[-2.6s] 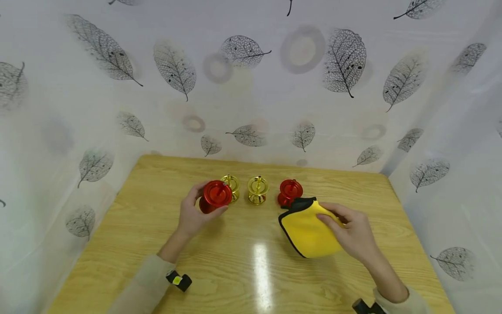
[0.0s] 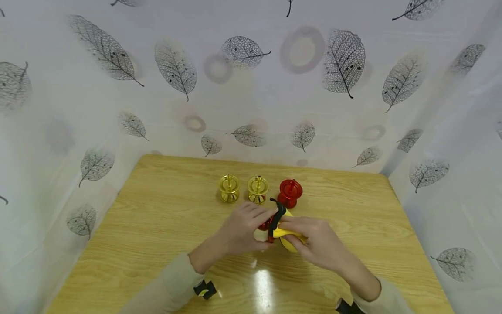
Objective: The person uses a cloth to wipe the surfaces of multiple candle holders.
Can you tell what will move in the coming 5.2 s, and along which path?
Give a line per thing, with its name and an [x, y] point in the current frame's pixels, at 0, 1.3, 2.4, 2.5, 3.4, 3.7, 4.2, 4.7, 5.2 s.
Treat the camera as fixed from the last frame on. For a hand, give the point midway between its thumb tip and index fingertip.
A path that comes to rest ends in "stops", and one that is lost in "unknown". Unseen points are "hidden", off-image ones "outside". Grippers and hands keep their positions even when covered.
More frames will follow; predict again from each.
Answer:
yellow cloth with black trim: [285, 232] [291, 251] [281, 237] [287, 246] [283, 226] [288, 256] [287, 262] [284, 226] [290, 265]
right hand: [281, 235] [296, 224] [280, 234] [282, 231] [283, 240] [287, 231] [287, 230] [284, 241] [292, 227]

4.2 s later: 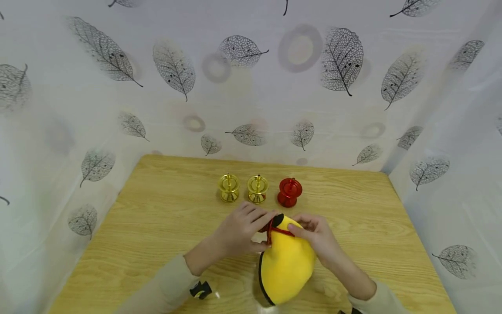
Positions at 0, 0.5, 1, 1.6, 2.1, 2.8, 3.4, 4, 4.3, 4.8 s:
red candle holder: [269, 229] [263, 230] [272, 231] [272, 229] [266, 222] stops
yellow cloth with black trim: [286, 261] [283, 225] [289, 263] [289, 259] [296, 259] [286, 232] [287, 226] [287, 230] [298, 235] [286, 232]
right hand: [286, 229] [283, 239] [290, 225] [294, 224] [300, 222] [291, 227] [287, 235] [290, 232] [307, 216] [288, 220]

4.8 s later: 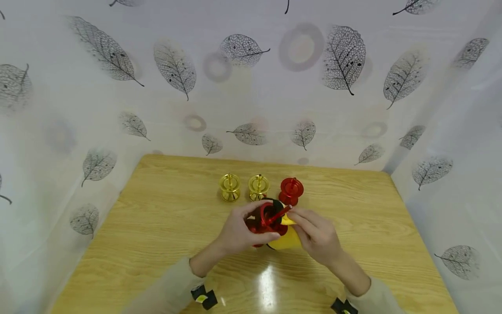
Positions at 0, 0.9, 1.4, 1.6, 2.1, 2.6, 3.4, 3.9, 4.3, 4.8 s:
yellow cloth with black trim: [287, 232] [282, 222] [283, 244] [284, 244] [287, 235] [282, 237] [286, 235] [282, 242] [281, 246] [288, 259]
left hand: [276, 221] [273, 221] [276, 222] [276, 223] [274, 221] [273, 214] [272, 217] [266, 216] [265, 218] [268, 225]
right hand: [289, 220] [283, 224] [281, 228] [282, 229] [290, 223] [284, 226] [291, 228] [283, 225] [280, 224] [280, 217]

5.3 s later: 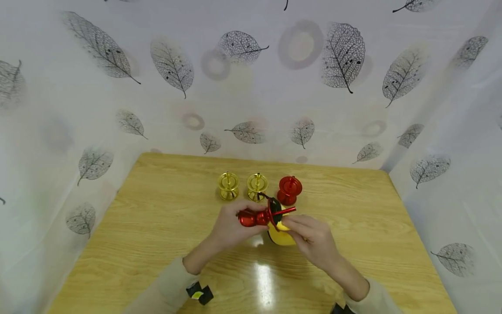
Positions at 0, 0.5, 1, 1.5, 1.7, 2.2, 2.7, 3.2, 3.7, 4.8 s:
red candle holder: [261, 218] [263, 219] [264, 229] [267, 228] [269, 231] [270, 238] [269, 233] [269, 235] [272, 243] [269, 234]
yellow cloth with black trim: [281, 229] [283, 243] [292, 241] [290, 224] [299, 241] [295, 237] [294, 233] [294, 239] [302, 249] [296, 245]
left hand: [266, 220] [268, 222] [264, 231] [271, 231] [272, 235] [272, 241] [269, 233] [267, 237] [269, 242] [265, 235]
right hand: [282, 226] [283, 226] [293, 219] [289, 229] [291, 221] [289, 233] [290, 228] [286, 233] [286, 229] [282, 226]

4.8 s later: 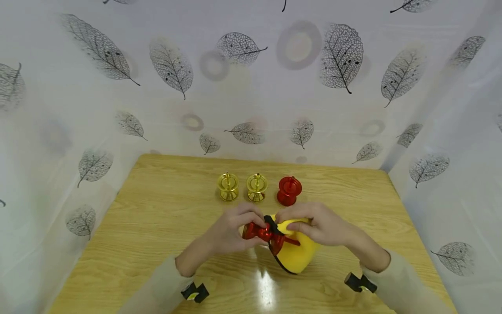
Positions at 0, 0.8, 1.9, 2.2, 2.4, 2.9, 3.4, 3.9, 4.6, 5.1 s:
red candle holder: [268, 235] [272, 230] [257, 204] [258, 202] [258, 202] [261, 200] [262, 203] [261, 206] [265, 200] [262, 201]
yellow cloth with black trim: [296, 245] [298, 256] [283, 234] [285, 227] [285, 228] [284, 228] [285, 228] [286, 230] [281, 236] [277, 228]
left hand: [264, 236] [271, 231] [262, 207] [262, 202] [264, 202] [263, 203] [265, 205] [265, 207] [263, 208] [262, 203]
right hand: [282, 226] [288, 212] [290, 204] [289, 209] [287, 212] [287, 211] [282, 208] [278, 204] stops

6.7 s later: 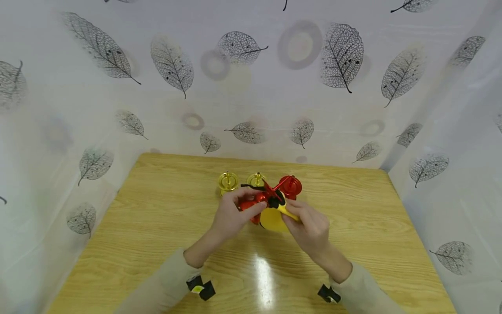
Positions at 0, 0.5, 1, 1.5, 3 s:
red candle holder: [260, 201] [261, 199] [264, 200] [268, 206] [273, 207]
yellow cloth with black trim: [275, 215] [279, 218] [286, 219] [288, 222] [286, 224]
left hand: [264, 201] [262, 198] [265, 201] [269, 208] [275, 207]
right hand: [284, 210] [289, 206] [296, 198] [290, 200] [287, 205]

